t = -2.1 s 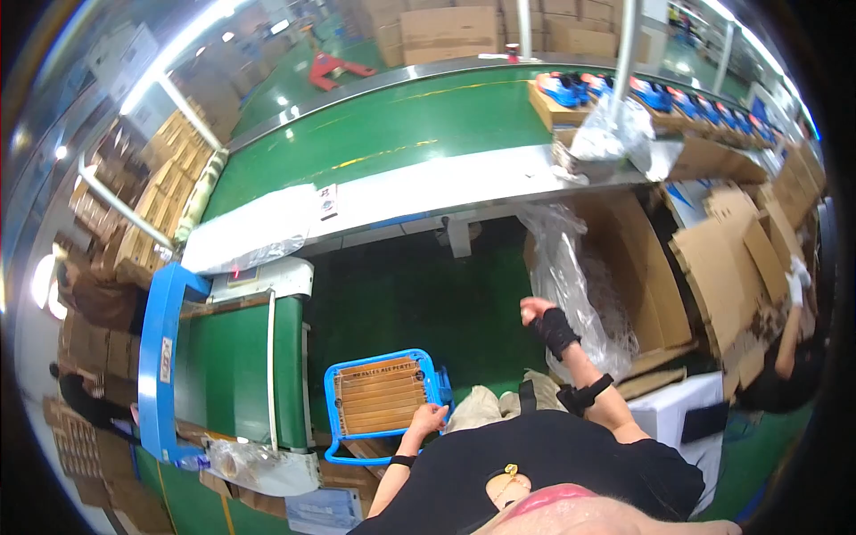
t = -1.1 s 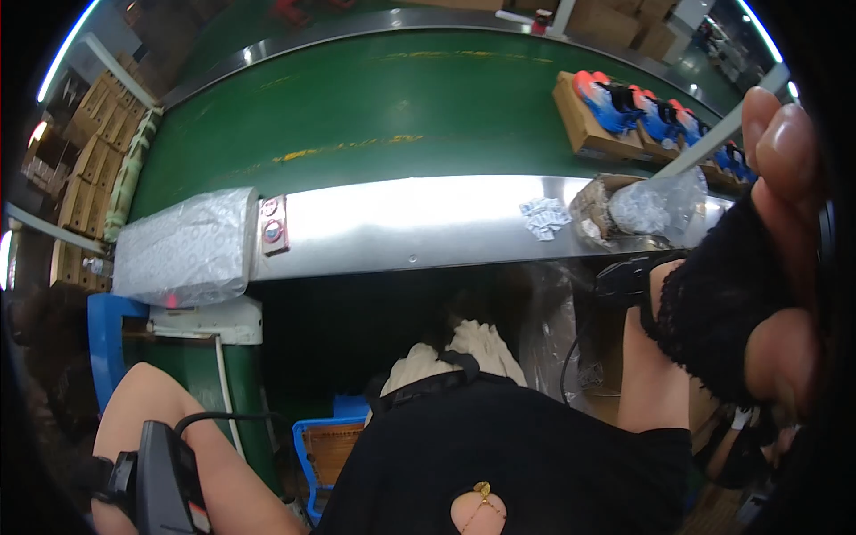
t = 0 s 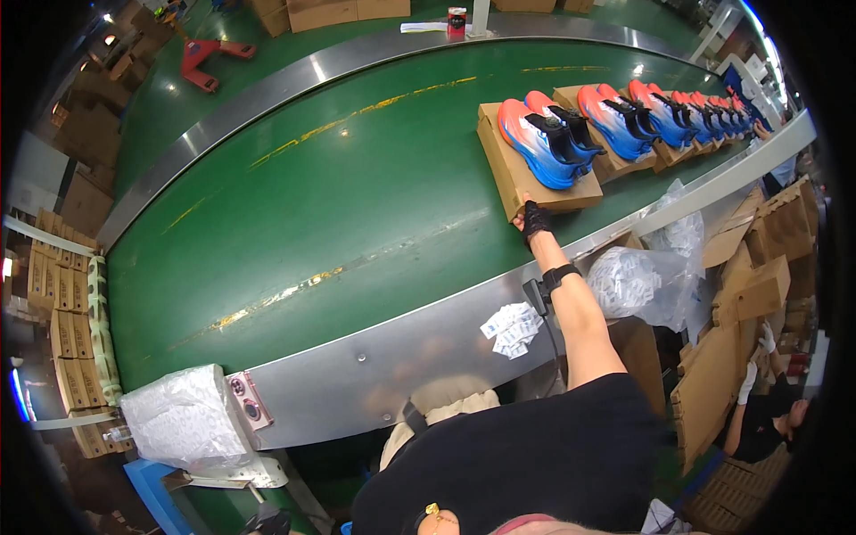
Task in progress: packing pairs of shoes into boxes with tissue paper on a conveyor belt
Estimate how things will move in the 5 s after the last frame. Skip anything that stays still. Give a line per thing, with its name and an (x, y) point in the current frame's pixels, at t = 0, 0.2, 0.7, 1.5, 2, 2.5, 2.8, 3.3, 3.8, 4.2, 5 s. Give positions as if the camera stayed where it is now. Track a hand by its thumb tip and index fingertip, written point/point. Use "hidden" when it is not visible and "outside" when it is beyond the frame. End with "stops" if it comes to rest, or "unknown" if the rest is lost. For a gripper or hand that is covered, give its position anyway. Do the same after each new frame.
brown cardboard shoebox: (535, 171) (485, 203) (335, 276) (335, 276) (335, 276) (338, 259) (326, 238) (338, 240) (370, 234) (364, 226) (401, 210)
blue and orange sneaker: (538, 144) (472, 178) (305, 277) (295, 274) (291, 279) (297, 292) (308, 349) (367, 397) stops
blue and orange sneaker: (563, 128) (507, 159) (351, 225) (352, 257) (346, 260) (347, 252) (325, 287) (360, 353) stops
left hand: outside/(156, 483) (198, 448)/(172, 399) (294, 316)/(282, 298) (285, 237)/(282, 228) (274, 241)/(275, 234) (307, 313)/(306, 312) (284, 307)/(286, 307) (316, 280)/(305, 296) (272, 299)/(269, 290) (277, 307)/(270, 299) (235, 416)/(211, 417)
right hand: (524, 192)/(524, 203) (459, 238)/(462, 246) (362, 273)/(377, 254) (338, 219)/(336, 211) (332, 222)/(336, 217) (323, 304)/(334, 279) (351, 356)/(338, 336) (364, 346)/(355, 315) (502, 269)/(512, 261) (483, 325)/(483, 321) (333, 331)/(326, 311)

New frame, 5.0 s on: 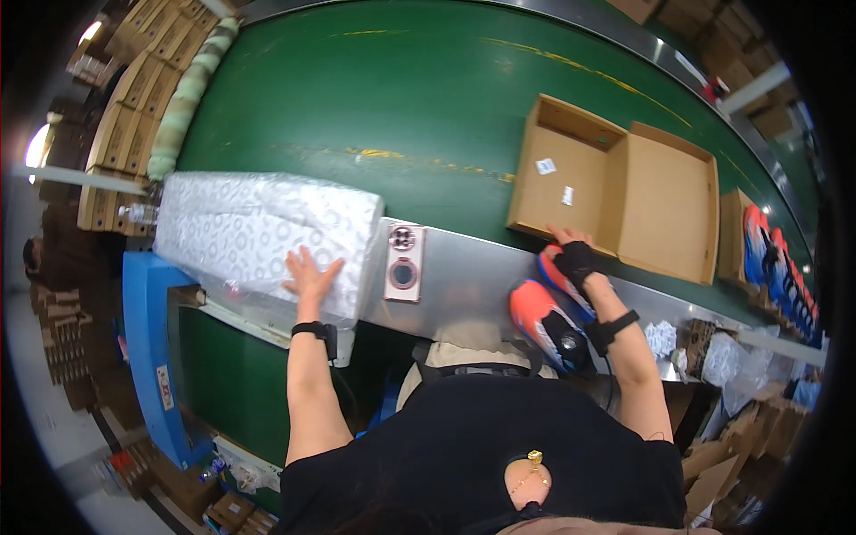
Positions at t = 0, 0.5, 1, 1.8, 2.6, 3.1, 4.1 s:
brown cardboard shoebox: (609, 187) (600, 187) (600, 187) (600, 187) (600, 187) (551, 231) (562, 155)
blue and orange sneaker: (548, 328) (548, 328) (548, 328) (548, 328) (548, 328) (548, 328) (496, 168)
patterned white tissue sheet: hidden hidden (268, 232) (511, 143) (587, 148) (601, 173) (593, 145)
left hand: (340, 264)/(301, 249) (321, 257)/(318, 254) (319, 262)/(317, 266) (612, 182)/(610, 164) (473, 200)/(452, 167) (449, 185)/(435, 209) (464, 184)/(466, 178)
right hand: (551, 249)/(553, 227) (535, 229)/(528, 229) (539, 202)/(540, 197) (595, 177)/(590, 156) (731, 216)/(733, 216) (586, 353)/(583, 348) (499, 197)/(506, 194)

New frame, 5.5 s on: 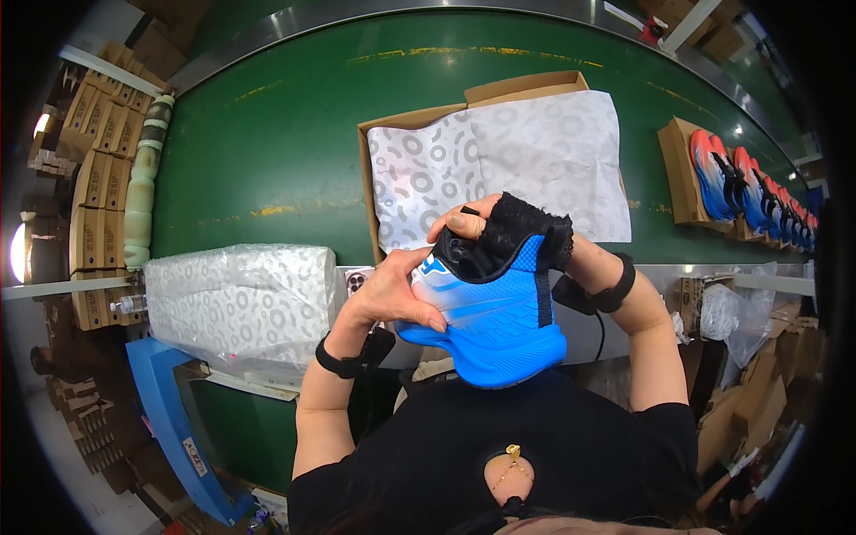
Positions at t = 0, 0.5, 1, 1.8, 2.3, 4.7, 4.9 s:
brown cardboard shoebox: (484, 167) (484, 167) (436, 168) (432, 174) (430, 176) hidden hidden
blue and orange sneaker: (484, 305) (436, 174) hidden hidden hidden hidden hidden
small white desiccant packet: (449, 299) (449, 299) (449, 299) (449, 299) (449, 299) (427, 294) (413, 247)
blue and orange sneaker: (710, 175) (710, 175) (710, 175) (710, 175) (710, 175) (604, 222) (545, 257)
blue and orange sneaker: (726, 175) (726, 175) (726, 175) (726, 175) (726, 175) (649, 240) (598, 232)
left hand: (446, 330)/(454, 267) (417, 174)/(427, 185) (353, 201)/(374, 204) (397, 224)/(401, 240) (402, 234)/(402, 233) (441, 288)/(447, 281) (432, 260)/(436, 245)
right hand: (451, 223)/(437, 236) (496, 271)/(492, 277) (494, 230)/(482, 208) (497, 231)/(477, 210) (493, 231)/(474, 213) (622, 246)/(630, 230) (584, 313)/(599, 288)

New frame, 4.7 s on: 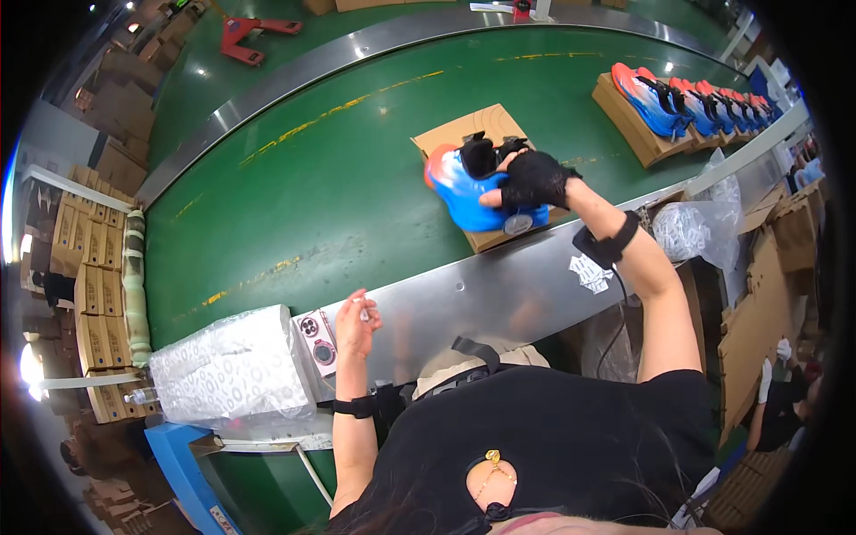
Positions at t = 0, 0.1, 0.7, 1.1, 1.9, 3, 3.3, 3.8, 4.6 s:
small white desiccant packet: (364, 314) (334, 276) (403, 267) (429, 218) (387, 229) stops
brown cardboard shoebox: (484, 167) (484, 167) (488, 171) (481, 160) (414, 203) stops
blue and orange sneaker: (465, 187) (423, 240) (424, 334) stops
blue and orange sneaker: (515, 181) (459, 198) (429, 292) stops
left hand: (364, 302)/(370, 296) (342, 279)/(344, 267) (399, 269)/(402, 258) (422, 230)/(418, 212) (288, 363)/(262, 367) (289, 369)/(290, 368) (287, 363)/(279, 362) (293, 359)/(292, 356) (292, 361)/(292, 363)
right hand: (490, 198)/(503, 184) (480, 274)/(490, 247) (489, 226)/(486, 207) (559, 199)/(565, 185) (500, 268)/(502, 264) (474, 283)/(471, 268) (470, 285)/(469, 271) (466, 288)/(467, 273) (464, 289)/(464, 273)

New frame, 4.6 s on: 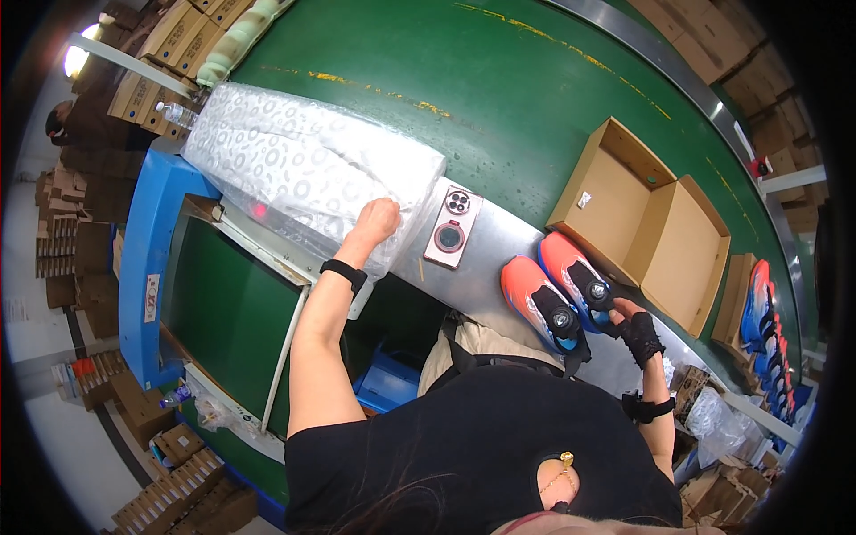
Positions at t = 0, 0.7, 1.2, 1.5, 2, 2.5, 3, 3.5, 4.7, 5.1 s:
brown cardboard shoebox: (641, 223) (641, 223) (641, 223) (641, 223) (641, 223) (607, 252) (637, 195) stops
blue and orange sneaker: (544, 308) (544, 308) (544, 308) (544, 308) (544, 308) (544, 308) (563, 289) (584, 201) hidden hidden
blue and orange sneaker: (578, 281) (578, 281) (578, 281) (578, 281) (578, 281) (578, 281) (578, 281) (578, 281) (627, 297) (604, 172)
patterned white tissue sheet: (314, 167) (322, 164) (317, 177) (495, 193) (641, 201) (646, 219) (645, 219) (690, 207) (667, 200) (667, 200)
left hand: (394, 214)/(390, 215) (409, 158)/(425, 161) (396, 213)/(383, 199) (591, 202)/(587, 188) (565, 199)/(559, 170) (530, 149)/(520, 155) (507, 183)/(502, 191) (603, 210)/(606, 205) (611, 295)/(619, 255) (603, 179)/(593, 186)
right hand: (613, 316)/(616, 302) (572, 303)/(576, 268) (550, 307)/(550, 268) (552, 293)/(561, 242) (716, 281)/(725, 288) (689, 341)/(697, 336) (578, 349)/(584, 342) (565, 219)/(565, 216) (661, 239)/(648, 243) (636, 264)/(624, 275)

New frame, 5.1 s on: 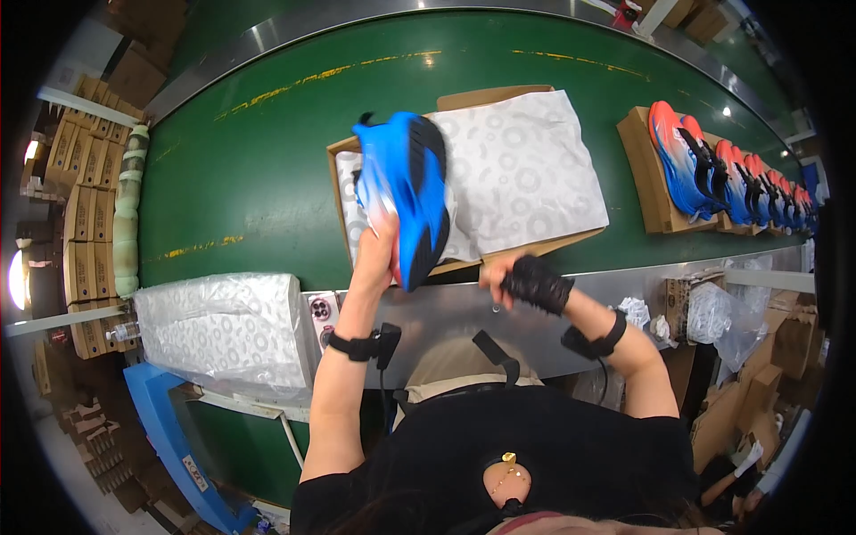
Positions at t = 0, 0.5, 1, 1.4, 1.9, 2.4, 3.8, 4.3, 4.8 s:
brown cardboard shoebox: (461, 187) (427, 181) (416, 198) (419, 221) (483, 339) (247, 347) hidden hidden hidden
patterned white tissue sheet: (488, 174) (401, 209) hidden hidden hidden hidden hidden hidden hidden
brown cardboard shoebox: (661, 178) (661, 178) (661, 178) (661, 178) (661, 178) (650, 177) (572, 214) (528, 201) (472, 173)
blue and orange sneaker: (681, 160) (681, 160) (681, 160) (681, 160) (681, 160) (654, 147) (541, 169) (531, 181) (506, 357)
blue and orange sneaker: (704, 160) (704, 160) (704, 160) (704, 160) (704, 160) (686, 159) (589, 177) (596, 179) (557, 302)
left hand: (396, 216)/(404, 219) (363, 209)/(382, 210) (376, 248)/(378, 247) (363, 259)/(376, 241) (416, 373)/(403, 289) (249, 423)/(248, 386) (546, 124)/(533, 114) (491, 232)/(476, 224) (411, 207)/(404, 212)
right hand: (486, 274)/(487, 286) (506, 241)/(510, 215) (494, 257)/(466, 240) (488, 311)/(468, 282) (491, 237)/(499, 213) (645, 212)/(638, 222) (603, 125)/(596, 122) (575, 222)/(585, 183) (557, 346)/(543, 331)

